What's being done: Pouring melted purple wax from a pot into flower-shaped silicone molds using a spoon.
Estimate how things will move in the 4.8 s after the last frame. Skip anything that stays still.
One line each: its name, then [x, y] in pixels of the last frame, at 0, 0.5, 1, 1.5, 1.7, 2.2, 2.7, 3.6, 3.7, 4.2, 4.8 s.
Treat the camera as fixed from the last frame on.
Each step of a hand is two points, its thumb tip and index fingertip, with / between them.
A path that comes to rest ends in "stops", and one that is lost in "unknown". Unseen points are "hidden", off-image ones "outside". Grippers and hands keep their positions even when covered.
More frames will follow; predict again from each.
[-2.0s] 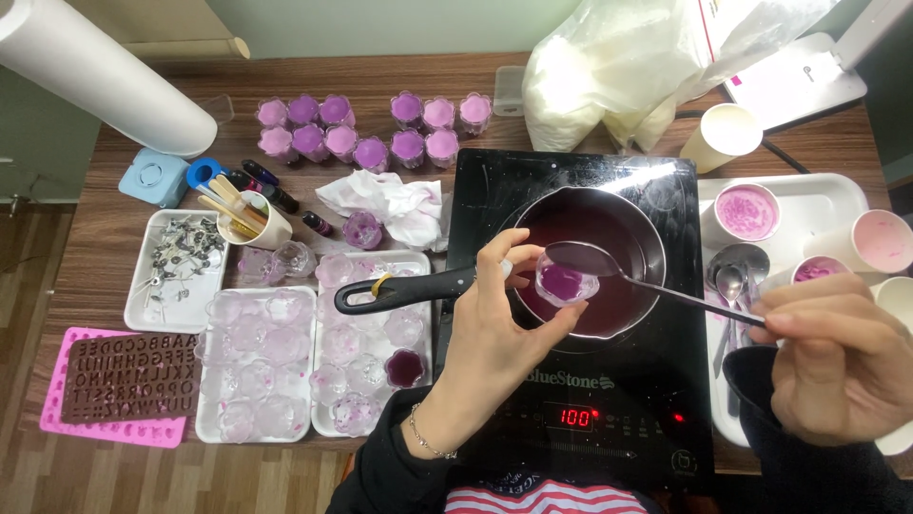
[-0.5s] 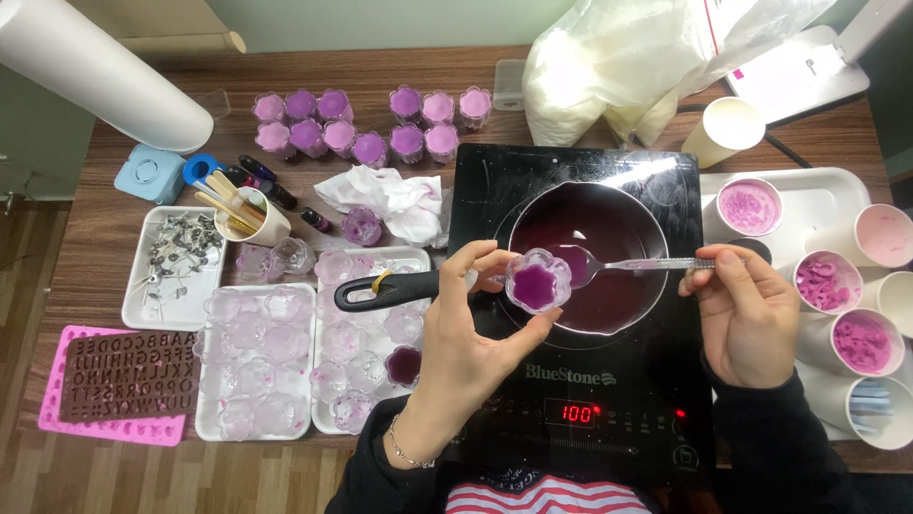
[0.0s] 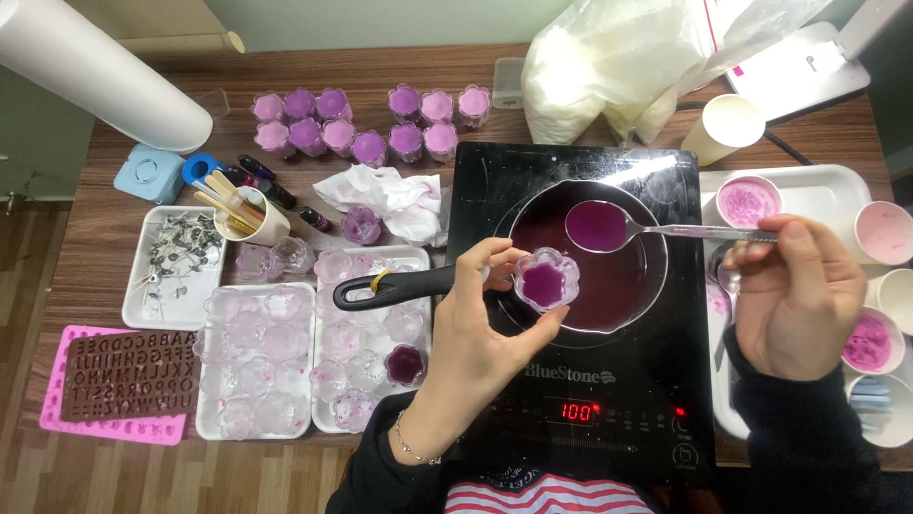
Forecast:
metal spoon: [676, 231] [691, 231] [687, 254] [669, 292] [666, 277] [686, 234] [636, 275] [697, 217] [699, 217] [684, 245] [667, 286]
clear flower-shaped mold: [545, 281] [567, 266] [568, 271] [563, 274] [562, 278] [551, 278] [535, 281] [557, 274] [559, 271] stops
left hand: [563, 313]/[506, 239] [586, 290]/[535, 218] [586, 291]/[530, 217] [581, 297]/[525, 225] [580, 302]/[526, 229] [570, 307]/[517, 237] [554, 311]/[499, 244] [575, 305]/[525, 234] [577, 298]/[527, 230] [590, 288]/[532, 215] [585, 292]/[524, 218]
right hand: [789, 236]/[768, 248] [827, 228]/[798, 246] [811, 255]/[780, 265] [801, 318]/[783, 315] [812, 286]/[787, 280] [804, 245]/[778, 253] [703, 265]/[684, 257] [820, 217]/[798, 233] [829, 218]/[801, 235] [804, 239]/[774, 253] [834, 323]/[803, 307]

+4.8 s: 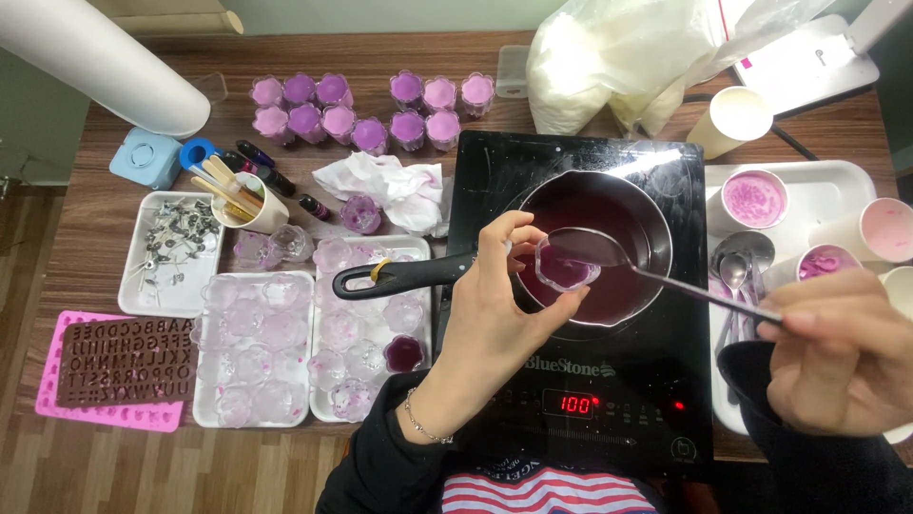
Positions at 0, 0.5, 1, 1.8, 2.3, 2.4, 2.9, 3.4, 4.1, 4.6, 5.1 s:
metal spoon: [671, 284] [693, 250] [676, 246] [642, 258] [689, 218] [692, 219] [678, 243] [667, 289] [701, 222] [648, 256] [647, 247]
clear flower-shaped mold: [565, 267] [563, 266] [546, 267] [533, 273] [545, 269] [550, 267] [559, 267] [558, 267] [551, 265] stops
left hand: [587, 290]/[527, 214] [583, 291]/[525, 216] [564, 297]/[509, 225] [551, 302]/[493, 233] [564, 296]/[514, 228] [570, 293]/[519, 224] [577, 290]/[521, 214] [574, 291]/[517, 216] [568, 296]/[512, 219] stops
right hand: [840, 326]/[810, 308] [845, 270]/[814, 278] [781, 263]/[761, 262] [740, 247]/[718, 250] [823, 218]/[797, 232] [827, 214]/[800, 229] [803, 237]/[772, 249] [845, 335]/[809, 319] [839, 257]/[806, 257] [728, 249]/[711, 249] [740, 236]/[716, 239]

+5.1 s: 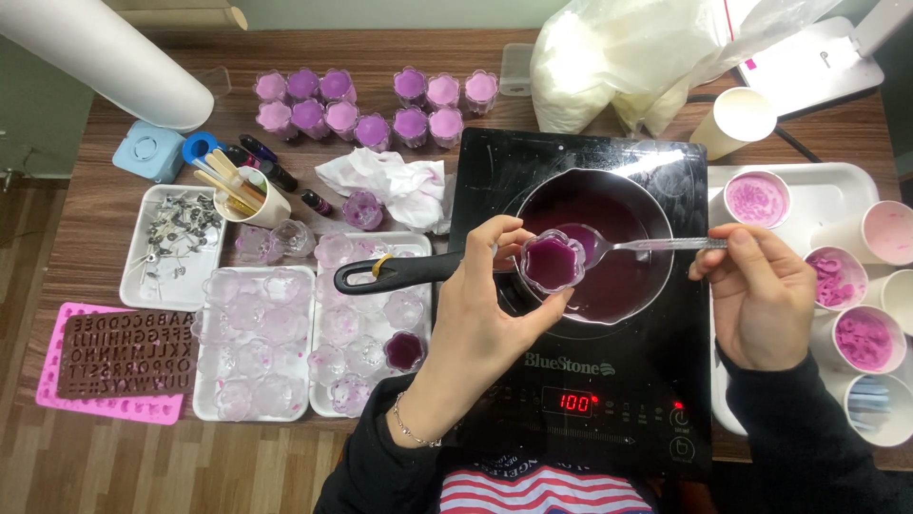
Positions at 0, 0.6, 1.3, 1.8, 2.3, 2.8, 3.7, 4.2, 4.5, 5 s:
metal spoon: [649, 246] [696, 212] [684, 245] [678, 263] [661, 295] [680, 270] [658, 246] [674, 221] [680, 221] [702, 217]
left hand: [568, 292]/[516, 218] [575, 298]/[536, 224] [579, 292]/[534, 208] [577, 294]/[531, 211] [573, 289]/[526, 207] [569, 292]/[521, 209] [571, 295]/[526, 216] stops
right hand: [743, 235]/[719, 239] [821, 217]/[794, 231] [807, 239]/[774, 246] [824, 283]/[799, 277] [800, 350]/[797, 345] [862, 315]/[829, 307] [728, 235]/[707, 237] [782, 223]/[761, 231] [787, 222]/[764, 231] [827, 219]/[799, 233]

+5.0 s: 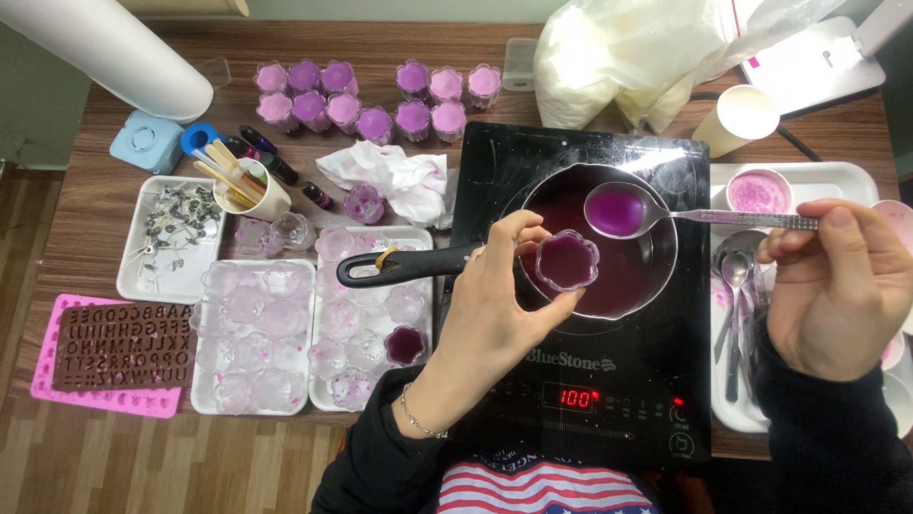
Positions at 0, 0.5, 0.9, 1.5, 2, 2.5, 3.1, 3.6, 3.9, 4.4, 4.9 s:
metal spoon: [708, 217] [687, 239] [691, 244] [675, 228] [658, 244] [652, 240] stops
clear flower-shaped mold: [566, 261] [567, 265] [567, 265] [566, 265] [559, 275] [502, 311] [435, 359] [397, 378] [385, 377] [381, 365] [386, 359]
left hand: [577, 293]/[534, 217] [579, 292]/[535, 216] [581, 292]/[537, 217] [579, 295]/[534, 219] [571, 306]/[527, 233] [518, 344]/[462, 270] [456, 385]/[392, 328] [420, 401]/[360, 356] [406, 404]/[354, 358] [397, 390]/[356, 354] [400, 384]/[365, 347]
right hand: [834, 221]/[806, 235] [809, 238]/[778, 249] [825, 242]/[793, 257] [780, 235]/[756, 232] [705, 248]/[701, 242] [701, 262]/[716, 239] [544, 362]/[555, 323] [402, 411]/[395, 339] [381, 406]/[365, 338] [381, 394]/[357, 324] [387, 383]/[366, 318]

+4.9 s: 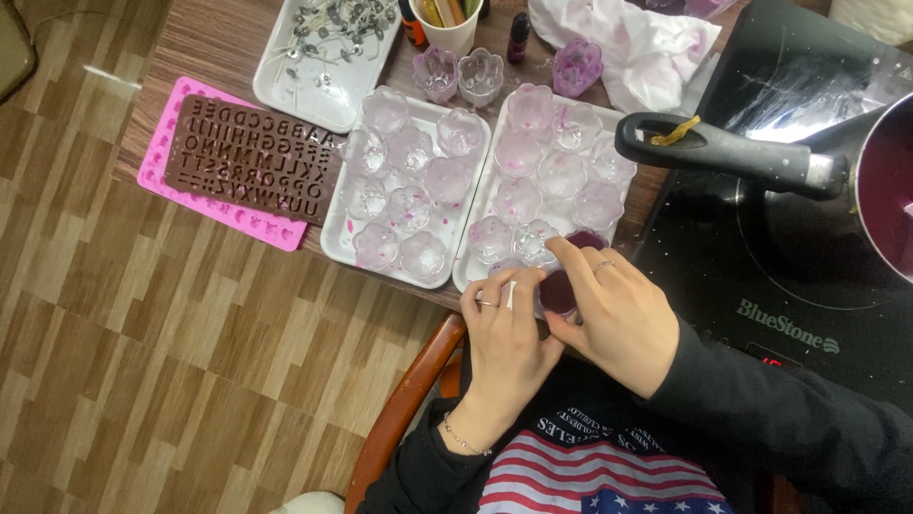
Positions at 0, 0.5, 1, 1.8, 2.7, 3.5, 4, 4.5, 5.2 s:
metal spoon: [909, 208] [909, 208] [909, 208] [909, 208] [909, 208] [909, 208] [909, 208] [902, 229] outside
clear flower-shaped mold: [558, 291] [558, 293] [559, 292] [554, 292] hidden hidden [526, 313] stops
clear flower-shaped mold: [505, 268] [505, 268] [505, 268] [505, 268] [498, 283] [549, 308] [698, 333] [780, 312] [803, 312]
left hand: [555, 322]/[541, 271] [552, 320]/[546, 269] [561, 324]/[544, 267] [522, 313]/[500, 260] [503, 312]/[476, 258] [555, 343]/[531, 271] [705, 370]/[689, 296] [783, 352]/[776, 275] [807, 352]/[797, 277]
right hand: [551, 317]/[552, 238] [550, 317]/[547, 239] [558, 322]/[559, 246] [546, 311]/[538, 269] [516, 321]/[519, 305] [564, 355]/[559, 326] outside outside outside

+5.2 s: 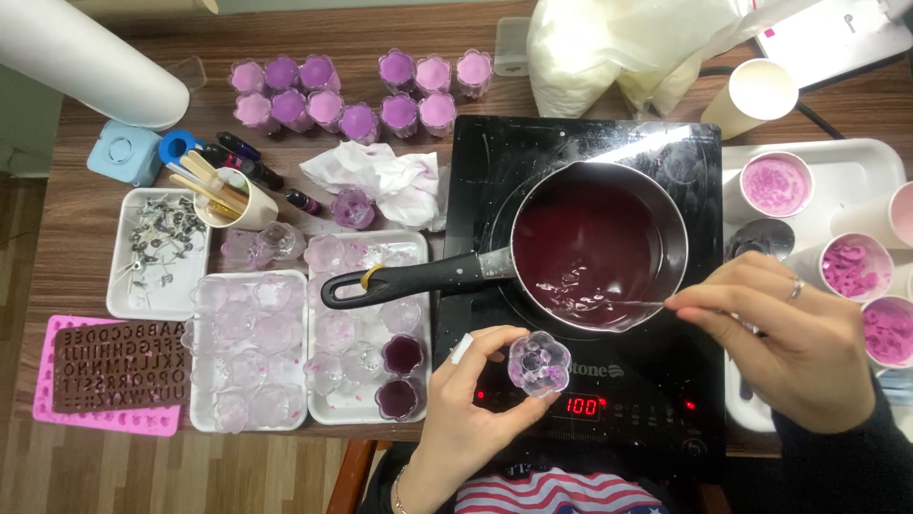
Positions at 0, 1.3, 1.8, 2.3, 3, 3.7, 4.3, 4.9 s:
metal spoon: [631, 303] [602, 257] [653, 288] [606, 245] [645, 245] [659, 276] [658, 257] [715, 214]
clear flower-shaped mold: [539, 363] [549, 363] [543, 360] [544, 358] [539, 356] [533, 354] [537, 347] [569, 297]
left hand: [553, 395]/[526, 335] [564, 397]/[535, 332] [559, 394]/[529, 329] [557, 391]/[527, 329] [551, 386]/[521, 326] [548, 381]/[514, 323] [556, 374]/[517, 315] [586, 326]/[548, 266]
right hand: [683, 312]/[680, 296] [648, 275]/[626, 262] [692, 286]/[679, 281] [649, 274]/[629, 248] [689, 261]/[674, 254] [720, 259]/[693, 262] [764, 241]/[735, 247] [855, 211]/[822, 231]

